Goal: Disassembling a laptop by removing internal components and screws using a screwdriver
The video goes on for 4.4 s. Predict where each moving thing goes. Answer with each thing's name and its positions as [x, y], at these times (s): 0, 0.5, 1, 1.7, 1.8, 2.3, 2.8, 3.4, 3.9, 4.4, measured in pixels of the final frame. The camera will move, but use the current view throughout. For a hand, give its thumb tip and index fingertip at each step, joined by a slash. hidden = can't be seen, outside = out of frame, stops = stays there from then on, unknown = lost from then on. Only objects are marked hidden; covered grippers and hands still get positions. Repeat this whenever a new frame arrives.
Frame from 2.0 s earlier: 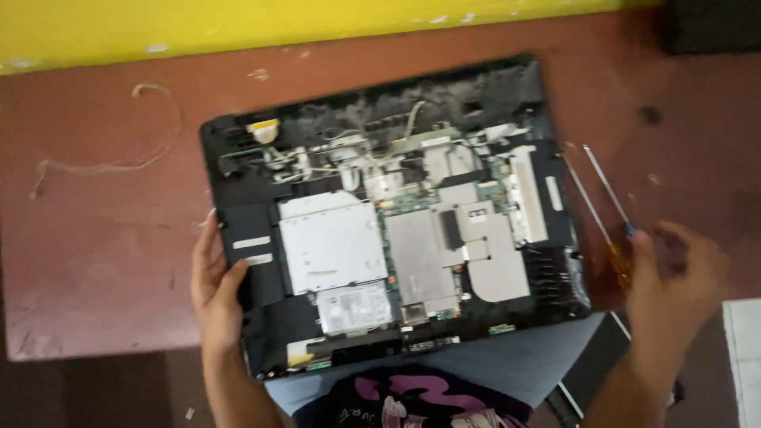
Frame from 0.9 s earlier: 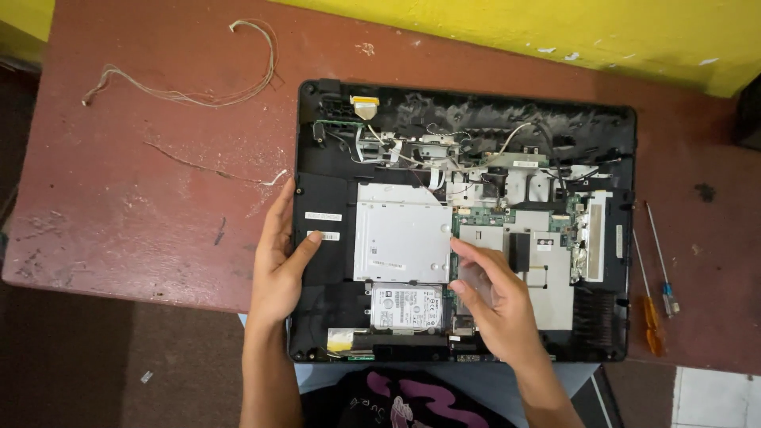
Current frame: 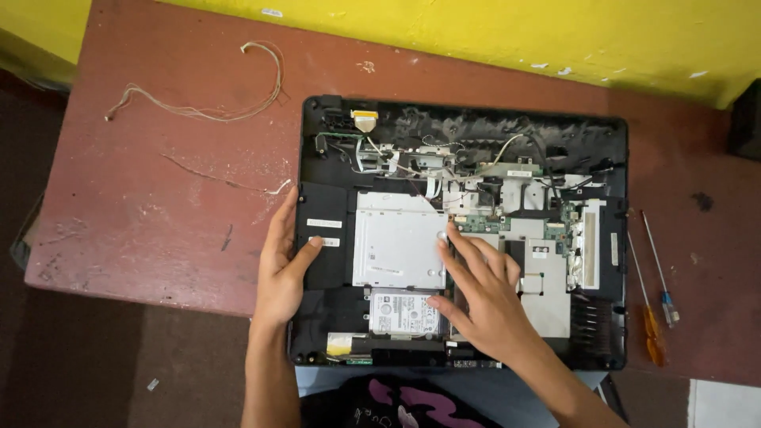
silver optical drive: [401, 241] [399, 243] [399, 243] [392, 244] [393, 243] [389, 245] [385, 243] [374, 244] [372, 244] [353, 246]
left hand: [317, 238]/[294, 191] [316, 239]/[293, 192] [312, 236]/[295, 195] [310, 238]/[288, 197] [309, 237]/[288, 199] [310, 237]/[295, 201] [306, 235]/[293, 199] [286, 228]/[285, 195] stops
right hand: [432, 300]/[439, 242] [436, 297]/[436, 246] [441, 290]/[439, 254] [430, 295]/[431, 258] [429, 297]/[431, 259] [422, 309]/[423, 260] [424, 306]/[434, 253] [415, 300]/[416, 254] [414, 292]/[413, 247] [404, 291]/[399, 247]

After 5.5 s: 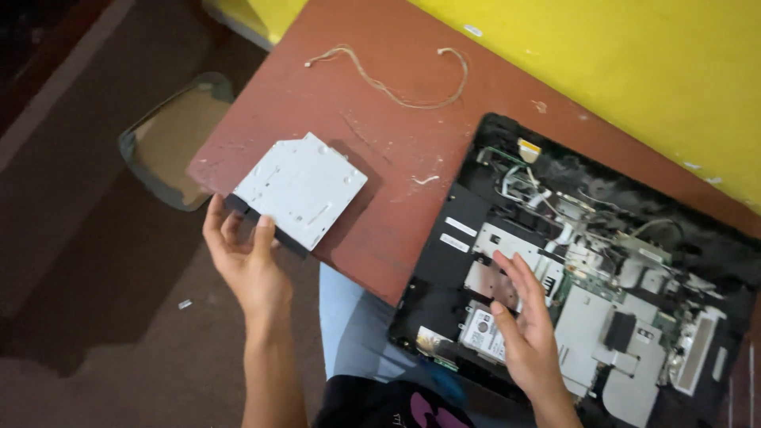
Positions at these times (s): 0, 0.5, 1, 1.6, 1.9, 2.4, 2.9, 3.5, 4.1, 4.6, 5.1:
open black laptop chassis: [583, 297] [583, 297] [583, 297] [583, 297] [583, 297] [577, 282] [568, 283] [576, 278] stops
silver optical drive: [297, 194] [291, 178] [302, 173] [300, 167] [296, 166] [280, 184] stops
orange-handled screwdriver: outside outside outside outside outside outside outside outside [674, 390] [618, 337] [577, 315]
left hand: [266, 218]/[218, 200] [261, 207]/[217, 192] [277, 198]/[229, 183] [335, 200]/[285, 166] [344, 205]/[287, 174] [441, 274]/[449, 241] [438, 265]/[439, 230] [437, 260]/[431, 226] [448, 269]/[435, 228] stops
right hand: [496, 301]/[513, 252] [492, 300]/[509, 252] [491, 301]/[509, 253] [483, 302]/[500, 255] [514, 336]/[516, 293] outside/[597, 399] [562, 413]/[574, 395] outside outside [680, 353]/[692, 335] [617, 321]/[604, 304]

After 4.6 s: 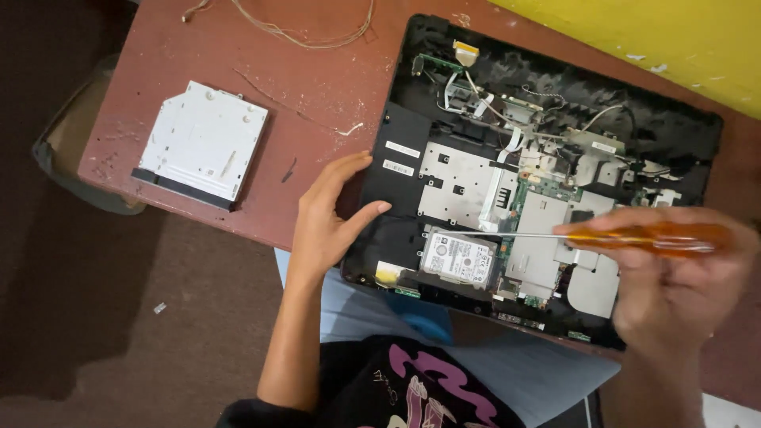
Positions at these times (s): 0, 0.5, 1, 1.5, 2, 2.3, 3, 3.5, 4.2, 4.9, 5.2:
orange-handled screwdriver: [571, 238] [525, 222] [510, 238] [471, 240] [467, 235] [450, 252] [480, 256] [500, 248] [467, 246] [488, 272] [496, 261]
right hand: [628, 240]/[640, 220] [560, 219]/[550, 205] [535, 245]/[528, 224] [467, 254]/[488, 227] [477, 248]/[478, 214] [473, 272]/[460, 252] [507, 284]/[504, 246] [536, 236]/[481, 246] [531, 261]/[485, 261] [502, 297]/[499, 266] [536, 260]/[477, 275]

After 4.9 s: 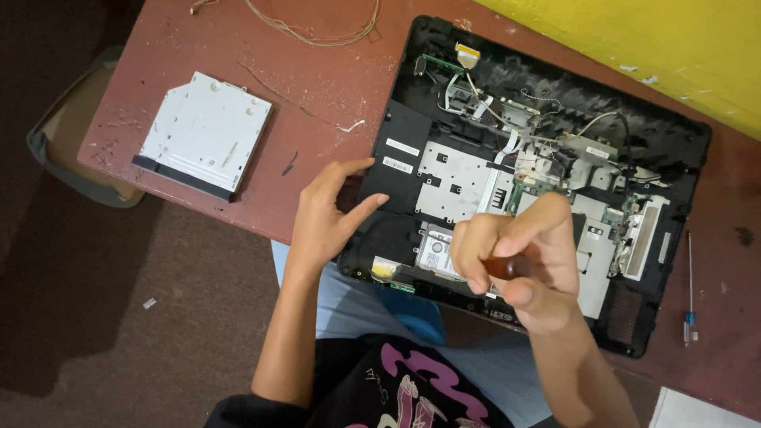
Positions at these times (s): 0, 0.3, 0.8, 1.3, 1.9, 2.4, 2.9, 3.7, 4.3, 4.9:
orange-handled screwdriver: [493, 262] [501, 253] [495, 252] [471, 251] [488, 250] [500, 233] [481, 242] [496, 240] [488, 254] [487, 264]
right hand: [508, 285]/[505, 256] [541, 251]/[482, 266] [559, 252]/[502, 245] [512, 279]/[467, 259] [529, 286]/[505, 236] [573, 234]/[482, 207] [534, 254]/[464, 233] [552, 249]/[478, 227] [555, 248]/[477, 251] [549, 279]/[491, 252]

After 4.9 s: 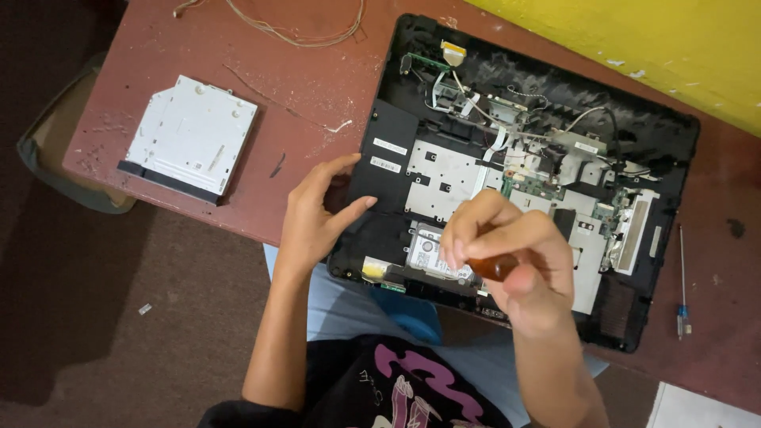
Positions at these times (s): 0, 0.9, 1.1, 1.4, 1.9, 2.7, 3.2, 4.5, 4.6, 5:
orange-handled screwdriver: [473, 262] [474, 249] [498, 245] [491, 261] [477, 254] [463, 265] [466, 280] [488, 237] [493, 238] [462, 244]
right hand: [534, 274]/[477, 249] [534, 259]/[484, 258] [548, 236]/[497, 236] [528, 284]/[506, 253] [535, 250]/[478, 239] [518, 266]/[443, 260] [518, 321]/[462, 280] [553, 254]/[489, 211] [559, 268]/[493, 217] [476, 266]/[498, 214]

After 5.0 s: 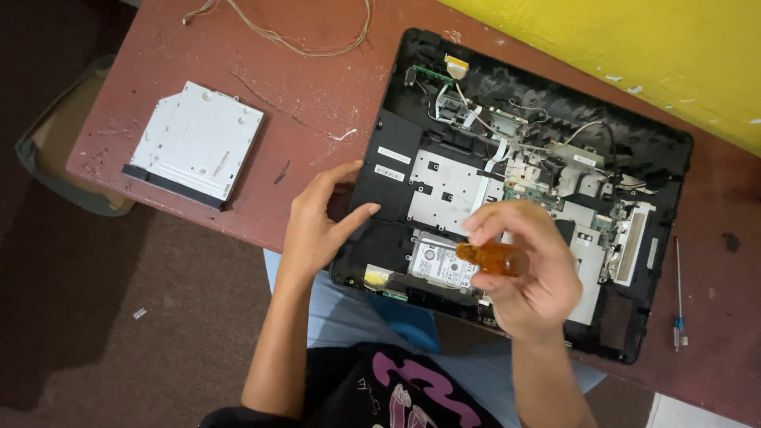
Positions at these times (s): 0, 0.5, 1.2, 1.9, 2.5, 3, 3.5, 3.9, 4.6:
orange-handled screwdriver: [466, 251] [473, 249] [482, 243] [583, 261] [664, 374] [679, 406] outside outside outside
blue and clear-handled screwdriver: [679, 297] [679, 297] [679, 297] [679, 297] [679, 297] [679, 297] [679, 297] [679, 297] outside
tiny screw: hidden hidden [420, 241] [477, 258] [539, 331] hidden hidden hidden [719, 317]
left hand: [379, 205]/[359, 160] [380, 206]/[361, 158] [380, 206]/[360, 159] [376, 207]/[358, 162] [575, 353]/[585, 329] [599, 342]/[621, 337] [723, 312]/[731, 319] [691, 294]/[705, 309] [678, 293]/[678, 296]
right hand: [480, 273]/[502, 222] [478, 262]/[515, 241] [493, 255]/[550, 219] [620, 263]/[711, 254] [709, 394]/[753, 397] outside outside outside outside

